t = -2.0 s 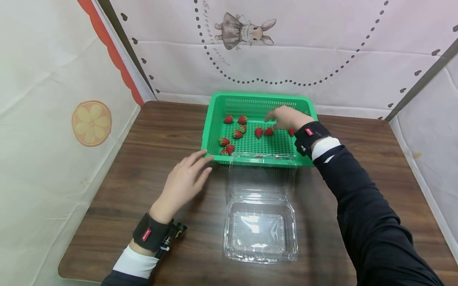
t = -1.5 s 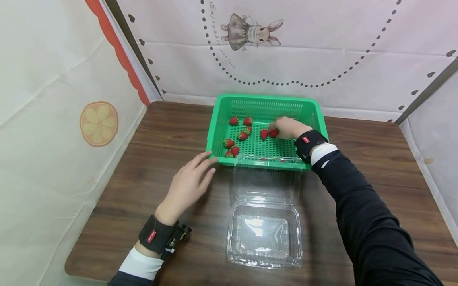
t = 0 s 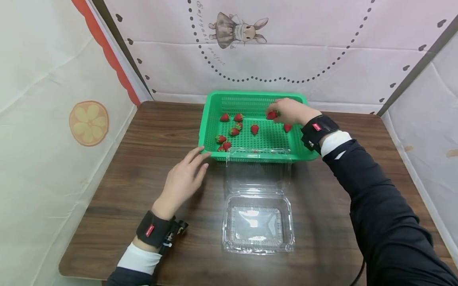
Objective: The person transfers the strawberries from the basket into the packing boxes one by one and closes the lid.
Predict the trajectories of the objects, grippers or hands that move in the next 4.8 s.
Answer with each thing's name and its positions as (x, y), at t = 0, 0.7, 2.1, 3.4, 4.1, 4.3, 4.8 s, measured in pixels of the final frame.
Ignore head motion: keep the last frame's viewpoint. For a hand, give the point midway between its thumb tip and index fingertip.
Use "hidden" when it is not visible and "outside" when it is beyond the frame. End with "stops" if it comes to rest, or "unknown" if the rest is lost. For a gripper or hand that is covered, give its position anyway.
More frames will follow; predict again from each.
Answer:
red strawberry: (272, 115) (272, 116) (239, 218) hidden (237, 218) stops
left hand: (201, 160) (205, 165) (220, 198) (220, 199) (220, 196) (216, 193) (210, 180)
right hand: (260, 120) (261, 124) (230, 218) (227, 219) (231, 214) (232, 212) (230, 186)

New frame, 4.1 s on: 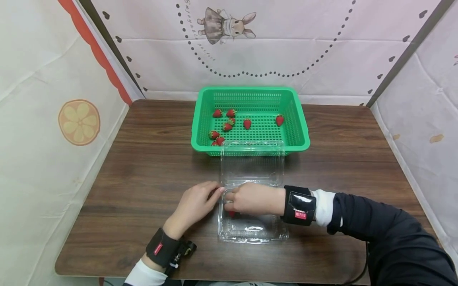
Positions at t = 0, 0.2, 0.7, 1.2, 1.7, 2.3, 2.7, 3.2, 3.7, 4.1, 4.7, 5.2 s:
red strawberry: (247, 124) (247, 124) (247, 124) (247, 124) (247, 124) (247, 124) (246, 128) (246, 128) (245, 125) (247, 127) (260, 118) (271, 111)
left hand: (213, 191) (210, 188) (203, 175) (191, 150) (187, 153) stops
right hand: (225, 208) (226, 205) (222, 180) (236, 135) (241, 124) (241, 119) (235, 129) (235, 129) (235, 127) (236, 128) (248, 120) (259, 115)

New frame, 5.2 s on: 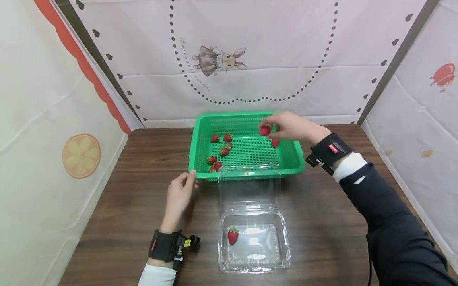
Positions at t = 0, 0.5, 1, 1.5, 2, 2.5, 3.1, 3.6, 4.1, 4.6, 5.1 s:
red strawberry: (265, 130) (265, 171) (256, 220) (250, 232) (249, 227) stops
clear plastic clamshell box: (253, 218) (253, 218) (253, 218) (253, 218) (253, 209) stops
right hand: (253, 134) (257, 172) (248, 220) (243, 231) (243, 226) (244, 222) (246, 188) (259, 126) (254, 131) (258, 138) (259, 141)

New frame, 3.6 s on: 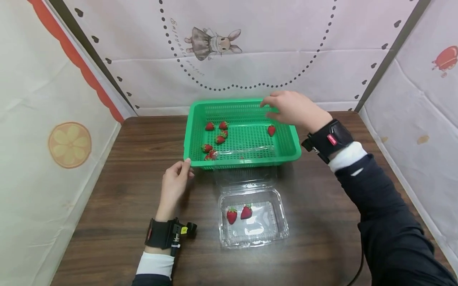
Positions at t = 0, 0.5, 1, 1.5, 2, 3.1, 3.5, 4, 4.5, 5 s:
red strawberry: (271, 130) (271, 130) (271, 130) hidden hidden hidden hidden (264, 124) (267, 113) (269, 107)
right hand: (254, 114) (250, 120) (254, 127) (255, 130) (254, 130) (255, 130) (254, 131) (253, 128) (253, 120) (253, 115)

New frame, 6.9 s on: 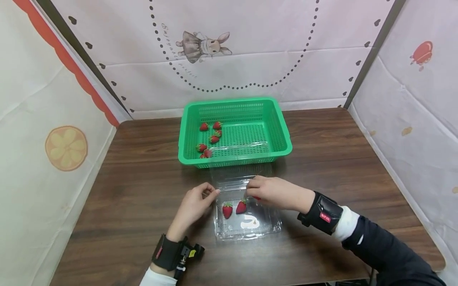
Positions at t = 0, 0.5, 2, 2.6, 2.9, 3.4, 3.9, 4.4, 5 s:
red strawberry: (256, 198) hidden (254, 209) stops
left hand: (209, 192) (210, 189) (210, 189) (211, 189) (207, 185) (184, 143) (194, 117) (203, 116) (203, 126)
right hand: (241, 199) (240, 204) (263, 190) (263, 190) (263, 191) (263, 191) (265, 190) stops

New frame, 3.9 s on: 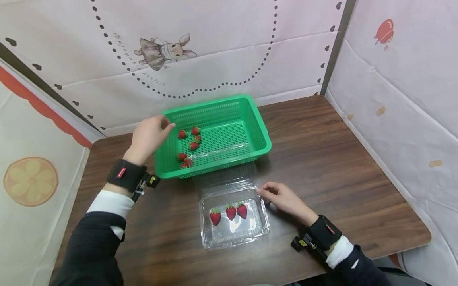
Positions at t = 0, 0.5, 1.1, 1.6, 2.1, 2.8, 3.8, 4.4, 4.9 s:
red strawberry: (182, 135) (182, 135) hidden hidden (180, 115) (191, 120) hidden hidden hidden
left hand: (165, 127) (177, 123) (179, 133) (181, 134) (174, 118) (189, 123) (218, 213) stops

